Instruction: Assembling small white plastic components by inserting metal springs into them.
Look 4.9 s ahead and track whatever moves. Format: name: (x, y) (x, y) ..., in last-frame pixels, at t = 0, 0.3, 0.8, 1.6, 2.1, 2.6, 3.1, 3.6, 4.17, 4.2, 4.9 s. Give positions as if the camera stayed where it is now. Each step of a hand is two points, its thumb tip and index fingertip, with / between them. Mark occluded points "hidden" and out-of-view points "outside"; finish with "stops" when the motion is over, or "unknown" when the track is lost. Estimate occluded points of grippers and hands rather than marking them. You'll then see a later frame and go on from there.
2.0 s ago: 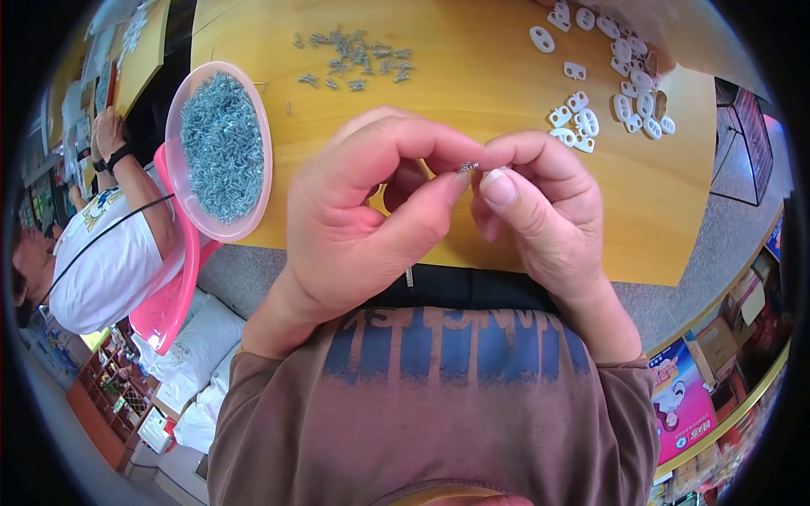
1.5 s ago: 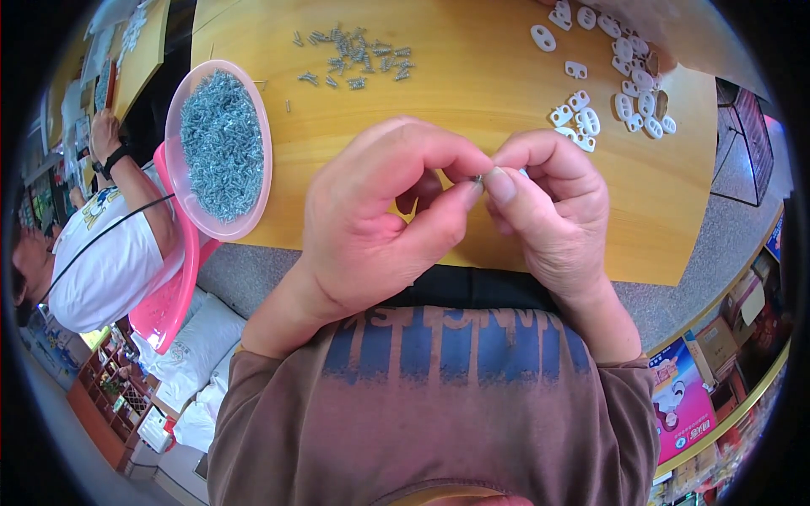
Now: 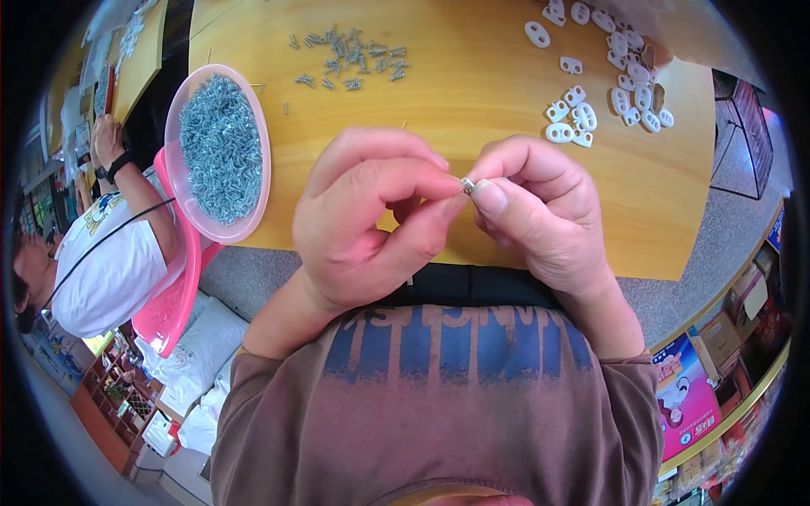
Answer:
small metal spring: (468, 185) (464, 188) (469, 183) (477, 175) (475, 178) (477, 184) (474, 188) (473, 173) (466, 175) (464, 175) (486, 182)
small metal spring: (464, 190) (459, 182) (463, 178) (469, 171) (469, 174) (469, 182) (469, 188) (467, 176) (460, 177) (458, 177) hidden
white oval plastic housing: hidden hidden hidden (522, 194) (522, 194) (507, 191) (506, 194) (506, 178) (509, 200) (507, 200) hidden
left hand: (442, 195)/(446, 183) (440, 192)/(436, 181) (457, 211)/(463, 215) (458, 193)/(448, 175) (446, 187)/(448, 175) (450, 186)/(446, 171) (448, 189)/(445, 178) (452, 184)/(444, 167) (440, 181)/(443, 164) (437, 181)/(441, 166) (451, 186)/(462, 184)
right hand: (485, 189)/(476, 189) (484, 190)/(475, 195) (485, 182)/(489, 200) (483, 189)/(484, 173) (482, 189)/(490, 177) (475, 208)/(478, 181) (467, 196)/(465, 187) (485, 189)/(464, 182) (470, 188)/(473, 183) (469, 189)/(472, 184) (507, 182)/(492, 212)

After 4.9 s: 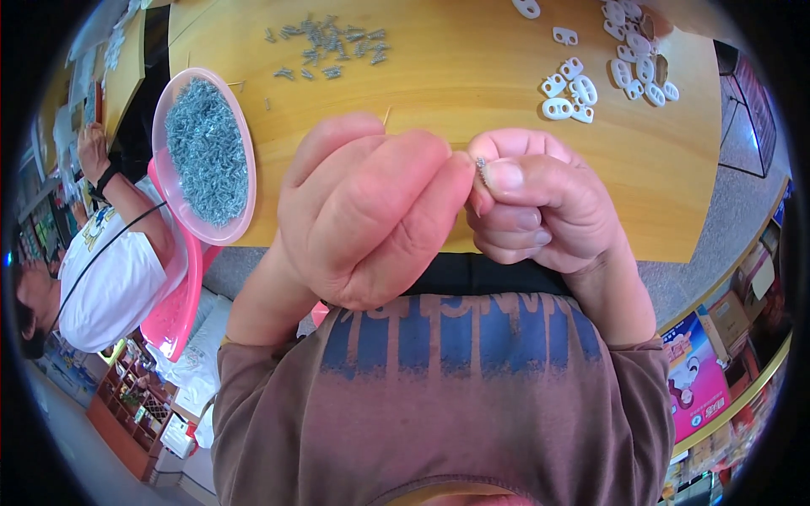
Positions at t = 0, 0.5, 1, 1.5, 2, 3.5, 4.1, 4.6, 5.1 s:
small metal spring: (481, 164) (461, 148) (455, 153) (453, 164) (456, 171) (465, 152) (456, 170) (444, 255) (429, 340)
small metal spring: hidden hidden (449, 159) (450, 166) (451, 174) (345, 76) (339, 84) stops
white oval plastic housing: hidden hidden hidden hidden hidden (521, 165) (513, 169) (507, 182) (481, 288)
left hand: (443, 170)/(454, 168) (425, 158)/(436, 147) (415, 165)/(420, 148) (417, 170)/(429, 149) (421, 181)/(438, 155) (338, 89)/(333, 81) (419, 189)/(430, 163) (430, 186)/(436, 171) (540, 116)/(550, 95)
right hand: (504, 163)/(489, 198) (466, 167)/(458, 170) (458, 166)/(459, 163) (458, 173)/(458, 169) (474, 171)/(459, 177) (478, 165)/(477, 155) (478, 171)/(471, 167) (470, 188)/(464, 189) (453, 338)/(451, 331)

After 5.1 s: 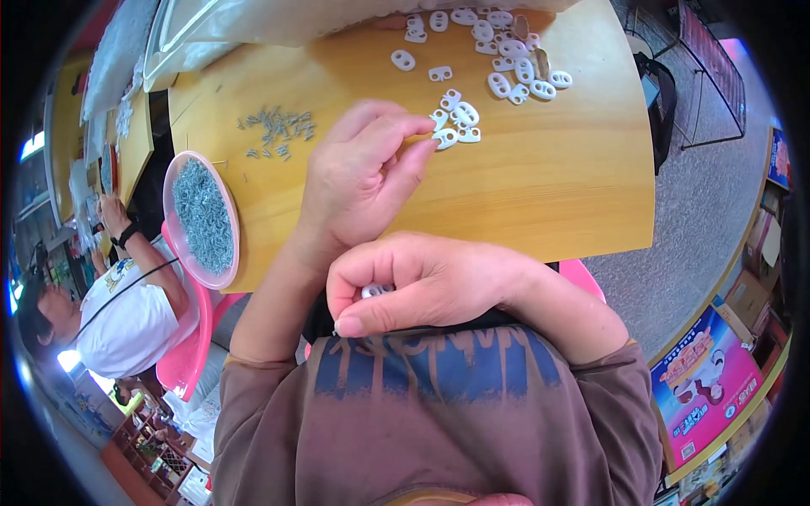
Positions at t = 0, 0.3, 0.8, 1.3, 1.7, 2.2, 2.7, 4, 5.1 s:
small metal spring: (334, 333) (337, 313) (346, 298) (416, 169) (404, 153) (403, 169) (397, 170) (384, 178) (379, 184)
white oval plastic housing: (375, 292) (373, 275) (384, 262) hidden hidden hidden hidden hidden (422, 173)
white two-hole plastic insert: (438, 119) (438, 119) (446, 114) (365, 119) (362, 153) (374, 156) (374, 165) (374, 173) (370, 183)
left hand: (421, 149)/(423, 130) (429, 147)/(424, 119) (431, 128)/(437, 111) (344, 125)/(361, 111) (343, 163)/(354, 124) (362, 175)/(368, 118) (368, 180)/(369, 125) (368, 189)/(363, 146) (369, 204)/(360, 158)
right hand: (349, 329)/(357, 329) (349, 312)/(354, 312) (359, 296)/(362, 299) (426, 159)/(428, 170) (427, 148)/(422, 156) (414, 162)/(416, 165) (411, 163)/(418, 170) (398, 178)/(395, 182) (393, 183)/(395, 180)

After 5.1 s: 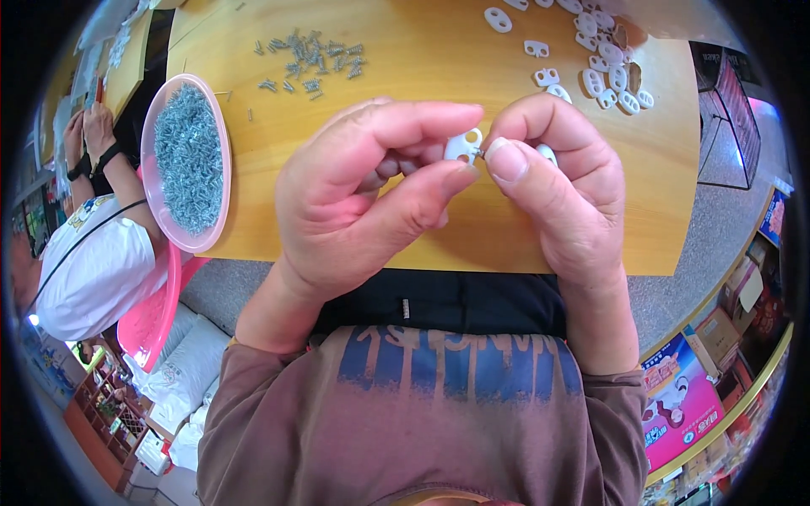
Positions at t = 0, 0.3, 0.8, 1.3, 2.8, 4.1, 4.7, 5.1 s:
small metal spring: (481, 152) (476, 144) (468, 133) (444, 128) (456, 137) (477, 137) stops
white oval plastic housing: (545, 156) (540, 157) (565, 136) (552, 126) (485, 139) stops
white two-hole plastic insert: (463, 147) (466, 159) (441, 125) (419, 118) (433, 130) (446, 134) (453, 136) (452, 137)
left hand: (448, 173)/(453, 112) (452, 179)/(464, 122) (443, 156)/(441, 97) (416, 141)/(417, 84) (425, 145)/(424, 94) (433, 153)/(435, 96) (441, 165)/(437, 96) (443, 166)/(436, 98)
right hand: (510, 156)/(498, 153) (501, 154)/(494, 155) (599, 116)/(510, 86) (581, 127)/(521, 52) (495, 171)/(481, 94) (482, 173)/(478, 102) (489, 171)/(483, 95) (490, 173)/(479, 98)

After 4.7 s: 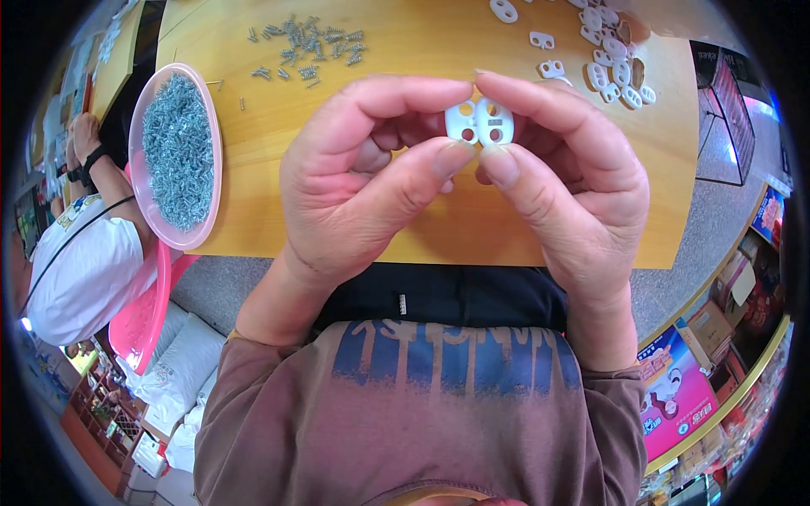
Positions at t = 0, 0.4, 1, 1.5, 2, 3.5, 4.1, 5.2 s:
small metal spring: (495, 121) (492, 121) (488, 120) (496, 121) (484, 127) (491, 152) (495, 154) (488, 169)
white oval plastic housing: (495, 123) (492, 123) (487, 119) (495, 118) (482, 126) (491, 152) (494, 155) (488, 171)
white two-hole plastic insert: (462, 123) (460, 124) (460, 130) (468, 129) (469, 150) (479, 178) (488, 186) (479, 195)
left hand: (449, 153)/(445, 82) (451, 154)/(443, 84) (467, 167)/(442, 91) (451, 152)/(447, 90) (468, 164)/(455, 73) (462, 196)/(467, 103) (455, 202)/(470, 110) (455, 213)/(474, 138)
right hand: (498, 160)/(493, 82) (500, 162)/(489, 85) (513, 143)/(488, 75) (521, 137)/(506, 89) (517, 149)/(494, 102) (517, 199)/(508, 126) (511, 227)/(512, 128) (498, 219)/(502, 149)

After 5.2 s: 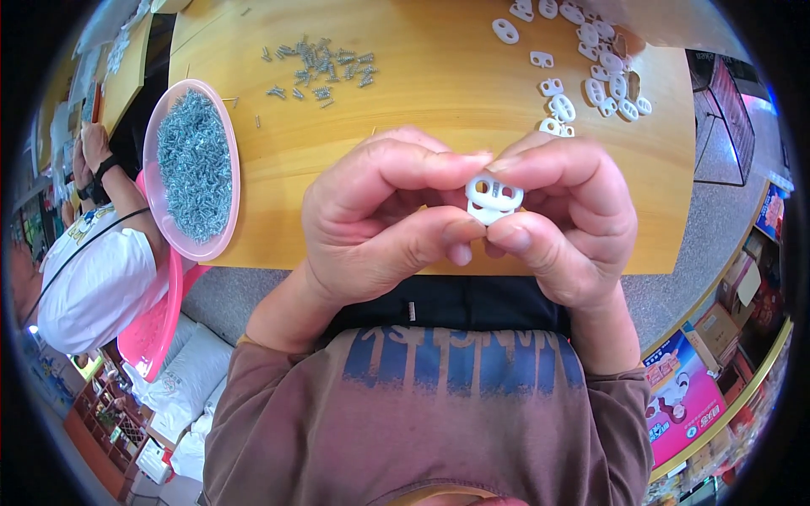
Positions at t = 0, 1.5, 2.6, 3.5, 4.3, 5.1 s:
white oval plastic housing: (495, 192) (498, 198) (501, 197) (491, 182) stops
white two-hole plastic insert: (487, 214) (493, 218) (497, 216) (488, 203) (485, 191) (487, 194)
left hand: (466, 229)/(482, 163) (479, 230)/(484, 170) (478, 224)/(485, 168) (470, 223)/(475, 153) (460, 204)/(467, 143) (459, 207)/(470, 152)
right hand: (504, 235)/(507, 172) (494, 234)/(514, 175) (506, 224)/(512, 175) (529, 196)/(506, 148) (508, 210)/(507, 147) (513, 216)/(505, 158)

